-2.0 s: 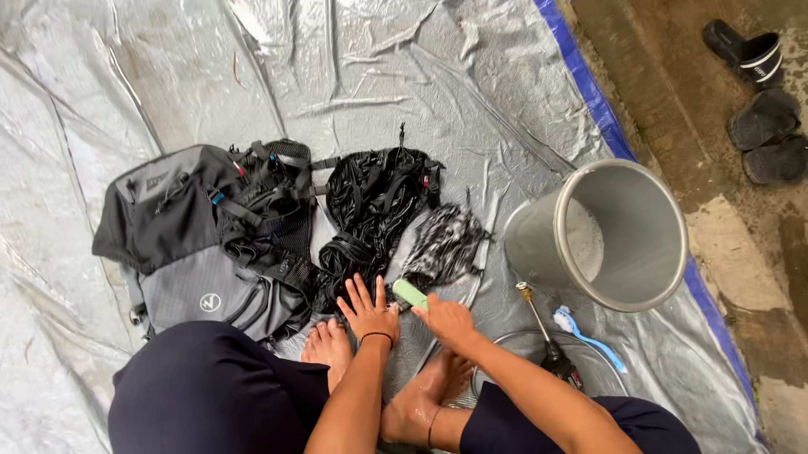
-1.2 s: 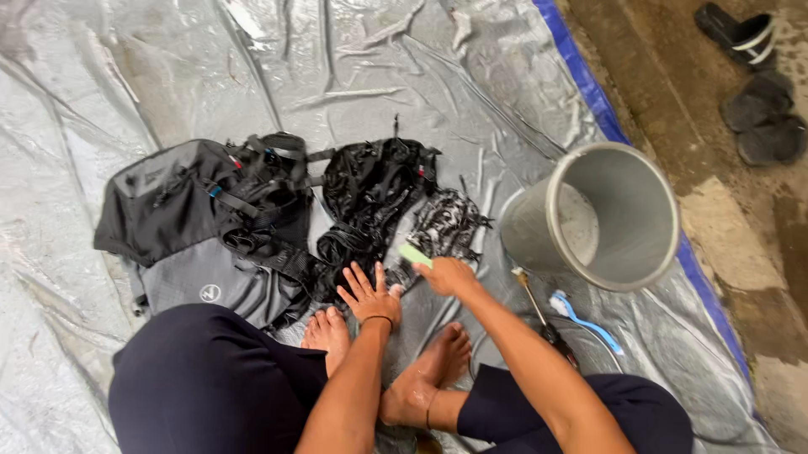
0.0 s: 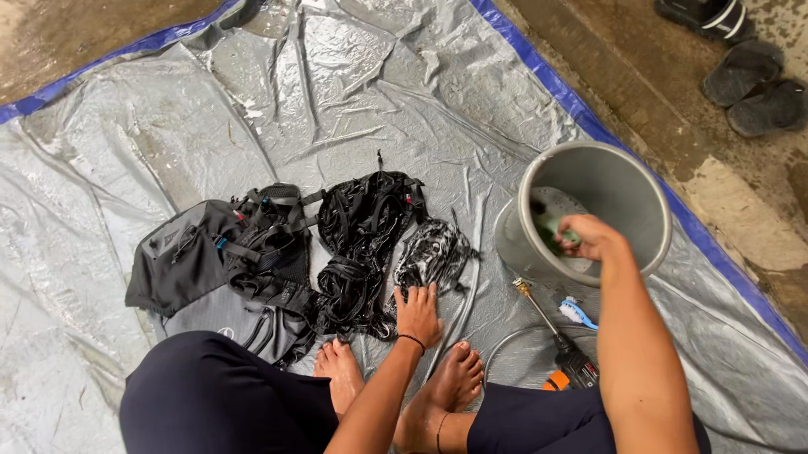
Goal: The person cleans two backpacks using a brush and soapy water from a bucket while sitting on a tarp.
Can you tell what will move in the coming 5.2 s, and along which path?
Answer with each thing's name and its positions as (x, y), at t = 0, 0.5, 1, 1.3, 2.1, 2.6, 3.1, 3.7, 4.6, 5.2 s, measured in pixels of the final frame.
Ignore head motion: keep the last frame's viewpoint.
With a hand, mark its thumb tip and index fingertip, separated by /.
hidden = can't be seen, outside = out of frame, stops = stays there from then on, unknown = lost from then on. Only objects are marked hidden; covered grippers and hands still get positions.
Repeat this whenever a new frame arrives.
light green scrub brush: (558, 231) (443, 239) (392, 279) (391, 279) (461, 238) (437, 280) (450, 242) (435, 251) (407, 240) (426, 253)
left hand: (443, 326)/(434, 287) (421, 338)/(407, 304) (425, 349)/(408, 304) (424, 351)/(408, 308) (427, 350)/(410, 305) (427, 348)/(410, 304) (428, 347)/(410, 303) (430, 349)/(412, 304) (432, 339)/(408, 291) (432, 338)/(409, 293)
right hand: (555, 235)/(556, 234) (462, 243)/(455, 250) (396, 295)/(409, 284) (397, 292)/(409, 280) (458, 254)/(482, 255) (433, 306)/(456, 303) (446, 262)/(453, 272) (437, 267)/(458, 267) (411, 265)/(431, 258) (425, 272)/(444, 271)

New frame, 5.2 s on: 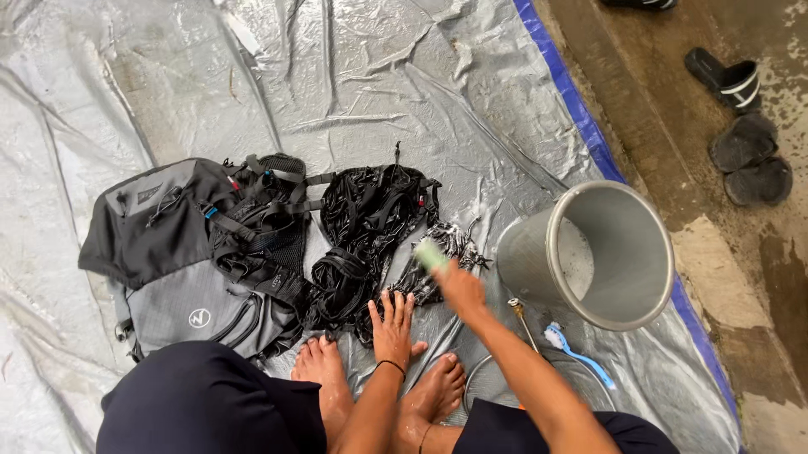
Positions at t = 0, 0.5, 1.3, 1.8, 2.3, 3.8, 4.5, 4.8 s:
light green scrub brush: (432, 257) (483, 264) (428, 282) (514, 206) (563, 270) (446, 281) (446, 301) (445, 281)
left hand: (428, 349)/(411, 298) (429, 350)/(412, 299) (426, 349)/(410, 299) (430, 319)/(408, 301) (461, 288)/(444, 270) (425, 282)/(422, 285) (440, 291)/(434, 297) (430, 298)/(394, 269)
right hand: (430, 279)/(446, 279) (478, 279)/(495, 290) (425, 305)/(446, 305) (518, 228)/(515, 246) (560, 306)/(563, 299) (445, 290)/(460, 291) (437, 311)/(447, 300) (437, 295)/(445, 289)

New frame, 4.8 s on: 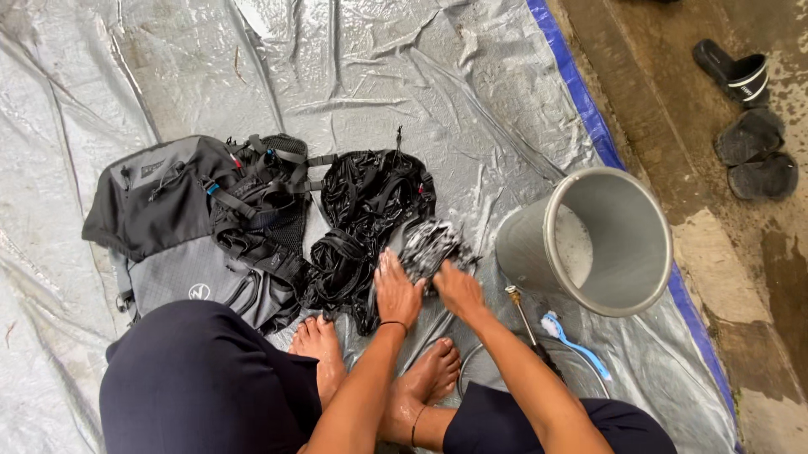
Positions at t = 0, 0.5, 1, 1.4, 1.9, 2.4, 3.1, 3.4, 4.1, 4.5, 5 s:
light green scrub brush: (443, 267) (446, 277) (450, 254) (452, 256) (429, 297) (460, 253) (461, 265) (462, 256) (461, 270) (460, 266) (439, 312)
left hand: (427, 282)/(393, 253) (425, 303)/(389, 269) (419, 309)/(383, 274) (422, 309)/(384, 275) (420, 310)/(385, 275) (423, 307)/(386, 271) (423, 310)/(387, 271) (424, 310)/(388, 269) (423, 312)/(390, 269) (421, 313)/(389, 269) (417, 316)/(389, 271)
right hand: (435, 281)/(444, 276) (438, 291)/(450, 280) (437, 261)/(451, 258) (446, 255)/(458, 270) (419, 310)/(437, 301) (451, 259)/(473, 266) (448, 277)/(468, 286) (454, 264)/(474, 276) (450, 273)/(468, 284) (445, 275)/(466, 292) (427, 326)/(451, 324)

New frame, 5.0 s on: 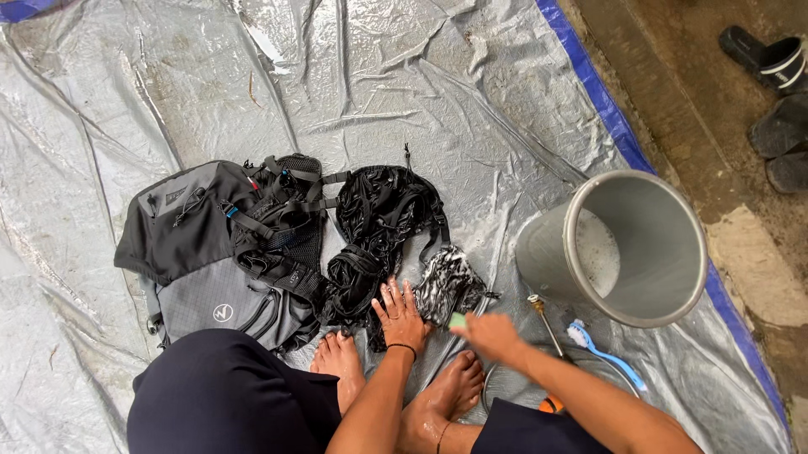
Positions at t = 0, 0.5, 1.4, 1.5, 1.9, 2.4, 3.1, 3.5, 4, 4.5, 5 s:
light green scrub brush: (458, 323) (492, 280) (496, 267) (465, 290) (432, 305) (484, 265) (452, 286) (444, 292) (436, 303) (405, 295) (461, 273)
left hand: (436, 327)/(405, 283) (442, 324)/(406, 278) (443, 322)/(406, 279) (440, 322)/(405, 281) (439, 324)/(404, 281) (440, 323)/(404, 281) (445, 327)/(402, 281) (429, 335)/(403, 292) (388, 284)/(389, 287) (413, 330)/(385, 301) (417, 333)/(375, 305)
right hand: (446, 339)/(471, 335) (484, 291)/(508, 305) (494, 284)/(513, 299) (466, 318)/(490, 323) (439, 326)/(460, 328) (483, 285)/(508, 295) (456, 319)/(473, 320) (438, 315)/(464, 319) (434, 327)/(460, 330) (405, 320)/(425, 325) (451, 290)/(471, 307)

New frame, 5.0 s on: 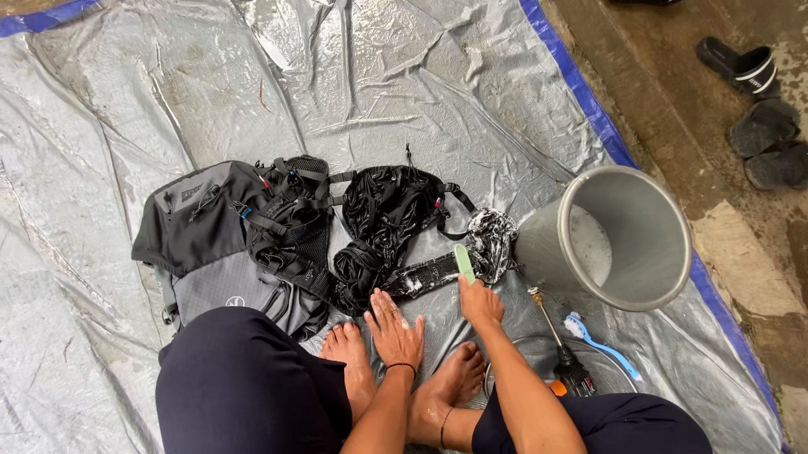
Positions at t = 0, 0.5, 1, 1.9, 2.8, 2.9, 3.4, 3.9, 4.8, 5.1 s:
light green scrub brush: (465, 264) (463, 264) (467, 263) (590, 190) (638, 235) (645, 228) (418, 314) (442, 283) (424, 290) (437, 278)
left hand: (423, 321)/(384, 294) (422, 321)/(385, 298) (426, 322)/(390, 293) (429, 304)/(427, 289) (411, 301)/(384, 283) (406, 294)/(386, 283) (398, 285)/(384, 285) (394, 279)/(393, 290) (396, 301)/(395, 311) (395, 301)/(393, 310)
right hand: (455, 279)/(474, 297) (455, 278)/(479, 293) (462, 281)/(481, 298) (589, 195)/(590, 228) (642, 258)/(629, 253) (654, 251)/(657, 243) (423, 324)/(439, 320) (439, 295)/(455, 302) (429, 314)/(448, 302) (437, 297)/(456, 298)

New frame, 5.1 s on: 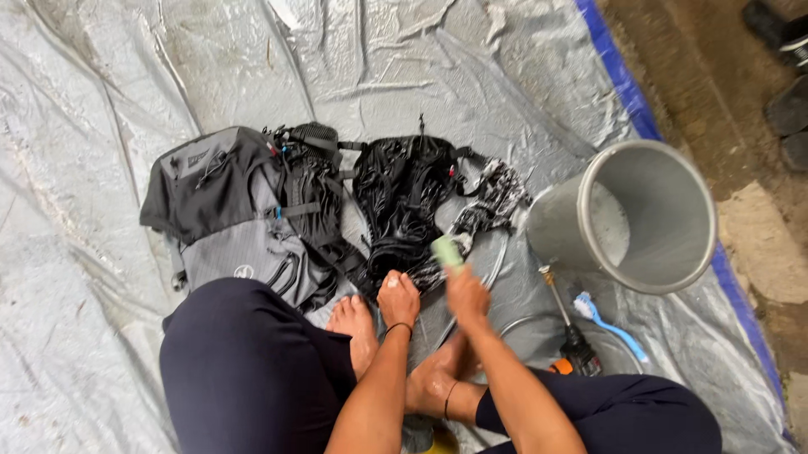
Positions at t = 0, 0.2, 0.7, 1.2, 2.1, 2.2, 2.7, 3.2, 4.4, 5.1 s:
light green scrub brush: (447, 253) (451, 260) (447, 261) (475, 240) (436, 270) (473, 248) (488, 246) (449, 237) (476, 180) (473, 231)
small black backpack: (407, 204) (407, 205) (409, 204) (408, 207) (404, 203) (405, 205) (407, 212) (417, 216) (425, 218) (432, 227)
left hand: (404, 275)/(402, 284) (398, 278)/(401, 284) (417, 284)/(409, 277) (443, 288)/(452, 258) (436, 301)/(410, 269) (438, 298)/(412, 265) (449, 299)/(444, 290) (447, 294)/(443, 269) (453, 258)/(418, 233) (396, 195)/(362, 194)
right hand: (446, 273)/(466, 274) (451, 279)/(469, 286) (444, 277)/(462, 287) (474, 255)/(479, 274) (435, 287)/(457, 291) (469, 262)/(482, 277) (487, 253)/(501, 271) (443, 257)/(455, 263) (477, 207)/(488, 205) (455, 264)/(475, 260)

